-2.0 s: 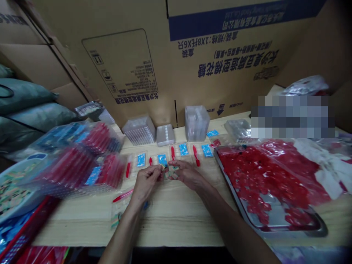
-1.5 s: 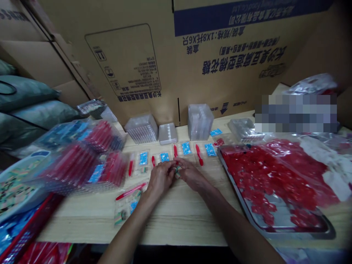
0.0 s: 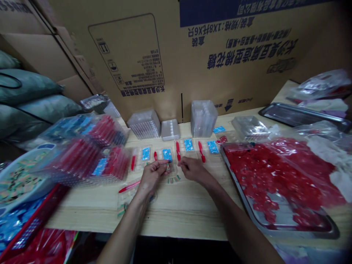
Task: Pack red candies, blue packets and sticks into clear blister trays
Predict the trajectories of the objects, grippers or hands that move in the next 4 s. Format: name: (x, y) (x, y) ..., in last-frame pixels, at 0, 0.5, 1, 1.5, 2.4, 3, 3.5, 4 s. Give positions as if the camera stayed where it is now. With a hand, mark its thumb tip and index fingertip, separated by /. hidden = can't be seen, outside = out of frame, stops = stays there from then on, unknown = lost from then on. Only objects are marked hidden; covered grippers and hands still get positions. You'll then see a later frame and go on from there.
small green-and-cream packet: (171, 180) (171, 180) (171, 180) (171, 180) (171, 180) (171, 180) (170, 174) (170, 167)
left hand: (171, 166)/(169, 163) (168, 163)/(166, 159) (166, 168)/(164, 166) (165, 165)/(164, 164) (168, 166)/(169, 166) (167, 167)/(171, 169) (170, 182)/(174, 182) (166, 169)/(172, 167)
right hand: (183, 166)/(178, 166) (181, 174)/(178, 173) (179, 169)/(173, 165) (179, 173)/(171, 172) (182, 166)/(174, 161) (182, 166)/(175, 163) (186, 160)/(179, 158) (190, 155)/(186, 152)

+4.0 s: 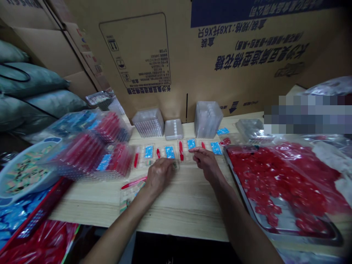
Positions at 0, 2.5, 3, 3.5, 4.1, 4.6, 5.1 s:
handful of green-and-cream packets: hidden hidden (199, 160) (189, 155) (202, 153) (214, 151) (220, 152)
right hand: (195, 155)/(190, 152) (190, 153)/(181, 155) (197, 149)/(193, 149) (192, 154)/(193, 156) (202, 147)/(204, 149) (212, 144)/(212, 144) (218, 144)/(217, 143)

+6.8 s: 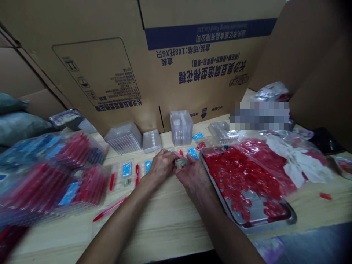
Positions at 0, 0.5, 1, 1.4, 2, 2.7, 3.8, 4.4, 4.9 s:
handful of green-and-cream packets: (180, 163) (202, 153) (189, 156) (185, 157) (179, 160) hidden (214, 152) (210, 149) hidden
left hand: (174, 160)/(179, 161) (171, 165)/(175, 164) (182, 161)/(185, 158) (181, 152)/(182, 151) (178, 155)/(173, 154) (166, 158)/(166, 151) (193, 160)/(197, 161) (197, 163)/(200, 165) (201, 151)/(204, 149)
right hand: (186, 154)/(180, 152) (208, 149)/(203, 144) (197, 149)/(187, 145) (186, 154)/(184, 149) (179, 154)/(180, 157) (176, 154)/(174, 153) (214, 144)/(215, 141) (213, 144)/(213, 142) unknown

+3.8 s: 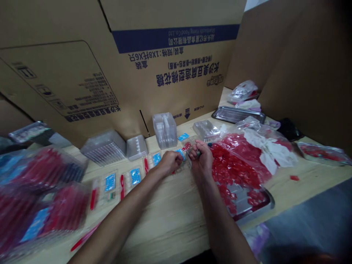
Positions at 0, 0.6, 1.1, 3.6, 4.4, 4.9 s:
left hand: (180, 163)/(184, 163) (184, 165)/(187, 167) (185, 153)/(189, 151) outside outside/(84, 244) unknown

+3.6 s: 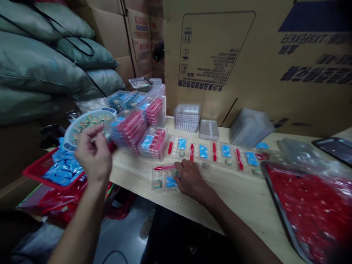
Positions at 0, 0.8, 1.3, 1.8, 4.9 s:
left hand: (99, 134)/(100, 126) (178, 176)/(179, 166) unknown
right hand: (177, 178)/(176, 170) (182, 175)/(180, 173) (214, 165)/(210, 162) (208, 163)/(209, 160) (277, 177)/(276, 159)

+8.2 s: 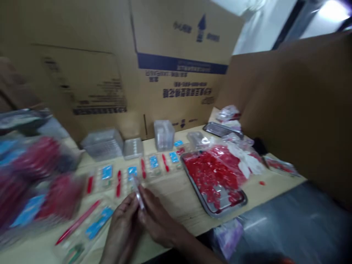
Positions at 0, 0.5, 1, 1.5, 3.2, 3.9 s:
empty clear blister tray: (137, 192) (150, 188) (141, 195) (119, 188) (137, 191) hidden
left hand: (144, 200)/(142, 194) (116, 194)/(115, 190) (139, 200)/(142, 200) (106, 190)/(109, 192) (138, 201)/(143, 203) (84, 190)/(79, 176)
right hand: (134, 219)/(138, 190) (151, 206)/(152, 183) (143, 213)/(143, 193) (168, 190)/(166, 176) (140, 207)/(140, 187) (119, 157)/(129, 145)

